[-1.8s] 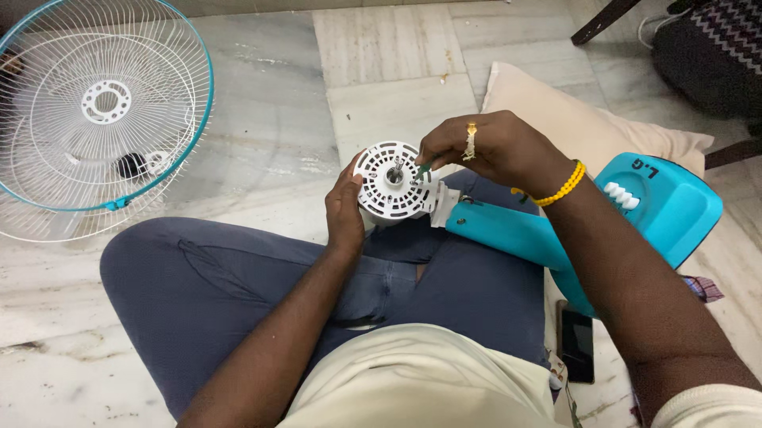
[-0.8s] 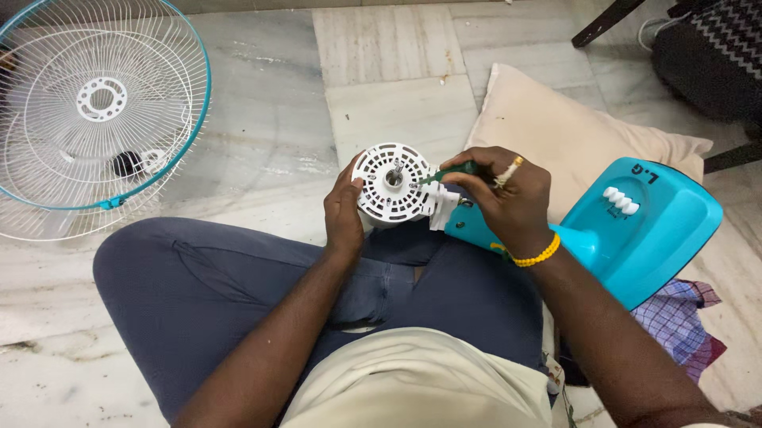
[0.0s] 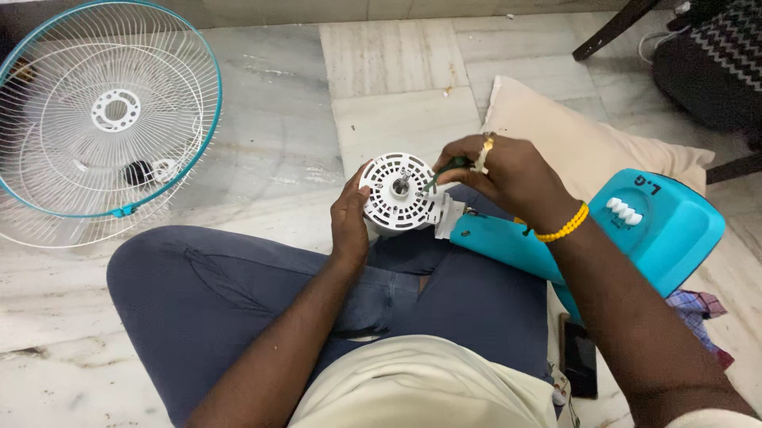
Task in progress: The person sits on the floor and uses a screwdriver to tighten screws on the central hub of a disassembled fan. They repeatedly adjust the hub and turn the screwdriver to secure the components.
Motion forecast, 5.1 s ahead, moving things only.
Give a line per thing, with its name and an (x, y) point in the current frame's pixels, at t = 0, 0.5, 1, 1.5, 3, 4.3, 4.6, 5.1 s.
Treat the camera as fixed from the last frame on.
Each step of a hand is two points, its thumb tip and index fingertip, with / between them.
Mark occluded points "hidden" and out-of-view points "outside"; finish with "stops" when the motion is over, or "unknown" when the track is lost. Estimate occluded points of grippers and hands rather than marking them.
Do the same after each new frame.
teal table fan body with white motor housing: (532, 251) (539, 252) (543, 253) (544, 254) (544, 254) (590, 244) (593, 239) (508, 254)
green screwdriver: (441, 172) (441, 168) (438, 170) (436, 171) (462, 139) (363, 111) (358, 118) (377, 56)
right hand: (442, 184)/(442, 160) (446, 163)/(449, 144) (458, 166)/(440, 157) (451, 177)/(450, 158) (477, 135)/(486, 142) (364, 129)/(367, 116) (365, 124)/(368, 120) (369, 71)/(362, 68)

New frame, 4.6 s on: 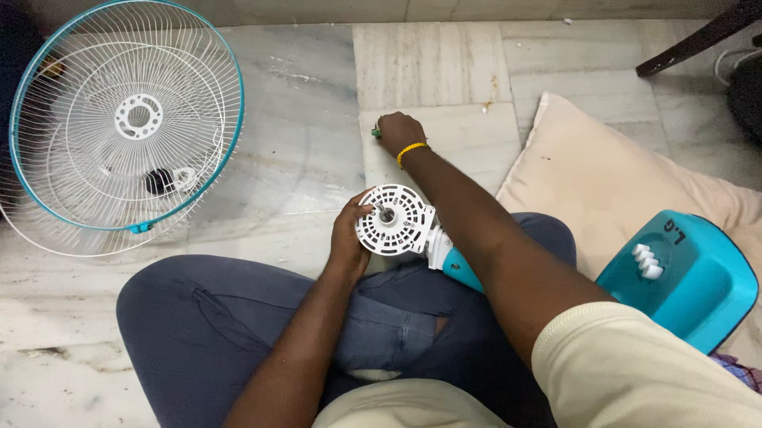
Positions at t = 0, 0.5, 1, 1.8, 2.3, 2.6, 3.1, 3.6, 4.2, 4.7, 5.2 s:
teal table fan body with white motor housing: (610, 283) (515, 290) (576, 304) (541, 299) (543, 300) (537, 298) (539, 298) (535, 294) (538, 296) (548, 297) (557, 303)
green screwdriver: (376, 132) (393, 78) (460, 235) (411, 259) (409, 264) (408, 264) (408, 273) (410, 277) (405, 270) (405, 261) (409, 260)
right hand: (383, 138)/(386, 134) (384, 93)/(378, 90) (427, 239)/(429, 232) (396, 253)/(396, 244) (396, 258)/(395, 248) (391, 248)/(397, 244) (399, 261)/(391, 250) (398, 262)/(392, 251) (398, 271)/(394, 254) (405, 269)/(396, 249) (411, 266)/(393, 247)

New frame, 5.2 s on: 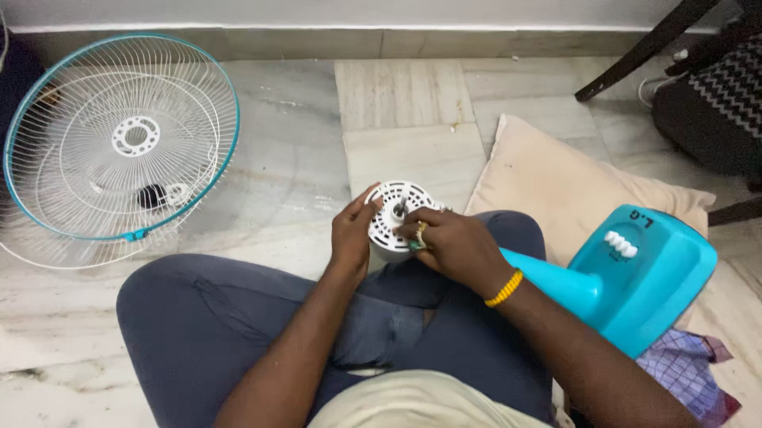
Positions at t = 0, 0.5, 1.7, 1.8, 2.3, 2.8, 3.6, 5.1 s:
teal table fan body with white motor housing: (550, 282) (554, 272) (557, 279) (558, 279) (557, 278) (559, 279) (559, 278) (567, 278)
green screwdriver: (414, 246) (412, 237) (406, 196) (409, 195) (419, 201) (415, 198) (412, 198) (401, 210)
right hand: (415, 252)/(398, 234) (401, 238)/(399, 227) (410, 203)/(415, 176) (409, 203)/(412, 174) (423, 207)/(432, 177) (423, 203)/(424, 171) (420, 203)/(419, 173) (400, 203)/(401, 187)

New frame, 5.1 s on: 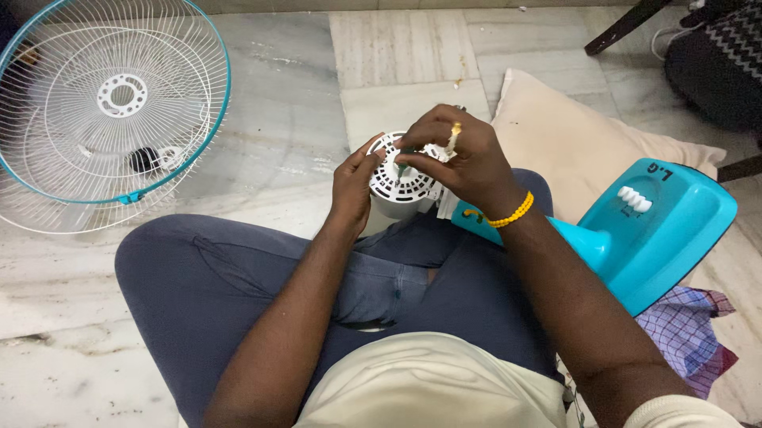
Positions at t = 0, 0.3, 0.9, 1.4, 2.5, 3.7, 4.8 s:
teal table fan body with white motor housing: (570, 241) (569, 240) (570, 240) (571, 240) (578, 241) (590, 241) (588, 240)
right hand: (400, 162)/(401, 144) (400, 161)/(405, 142) (402, 159)/(399, 145) (399, 169)/(406, 149) (403, 180)/(394, 160) (407, 176)/(388, 157) (401, 182)/(419, 155)

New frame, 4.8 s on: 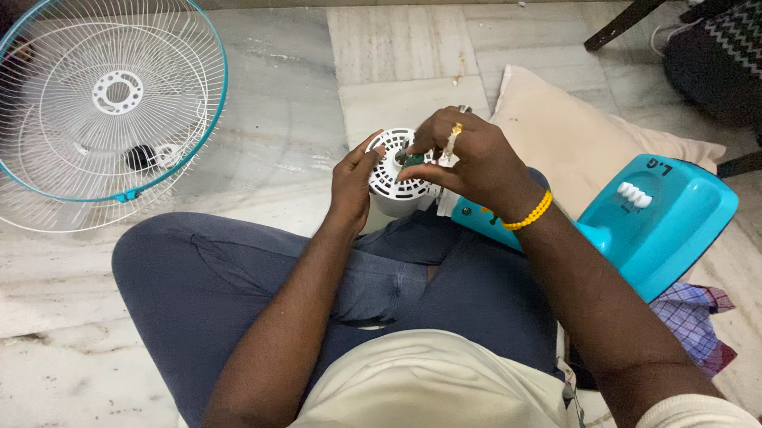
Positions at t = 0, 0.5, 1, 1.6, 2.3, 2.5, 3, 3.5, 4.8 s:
teal table fan body with white motor housing: (589, 238) (592, 237) (596, 237) (603, 233) (525, 238) (525, 239) (521, 238) (584, 236) (588, 237)
right hand: (403, 179)/(422, 152) (411, 169)/(413, 145) (413, 174)/(390, 148) (410, 168)/(415, 143) (423, 151)/(396, 139) (424, 158)/(392, 146) (411, 172)/(397, 160) (403, 187)/(403, 167) (411, 169)/(414, 151)

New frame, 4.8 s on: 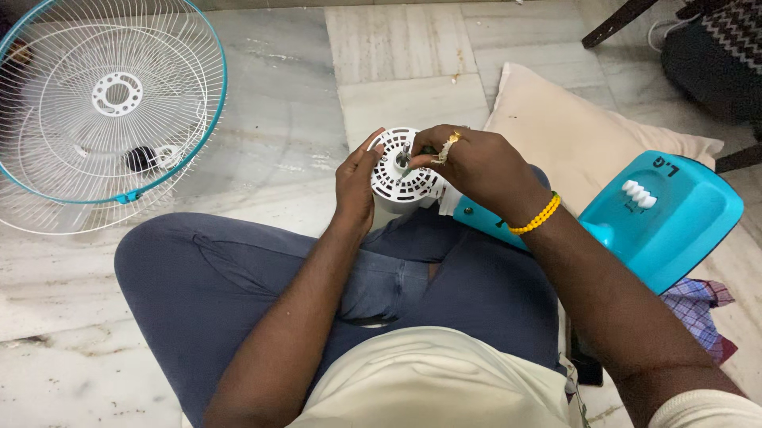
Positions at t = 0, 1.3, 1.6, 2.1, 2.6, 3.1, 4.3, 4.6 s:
teal table fan body with white motor housing: (592, 234) (596, 234) (598, 233) (595, 233) (577, 230) (564, 232) (596, 230) (592, 228)
right hand: (413, 168)/(416, 150) (413, 176)/(403, 155) (422, 161)/(408, 150) (413, 173)/(403, 153) (415, 178)/(409, 160) (409, 188)/(412, 168) (411, 177)/(394, 164) (410, 179)/(395, 172)

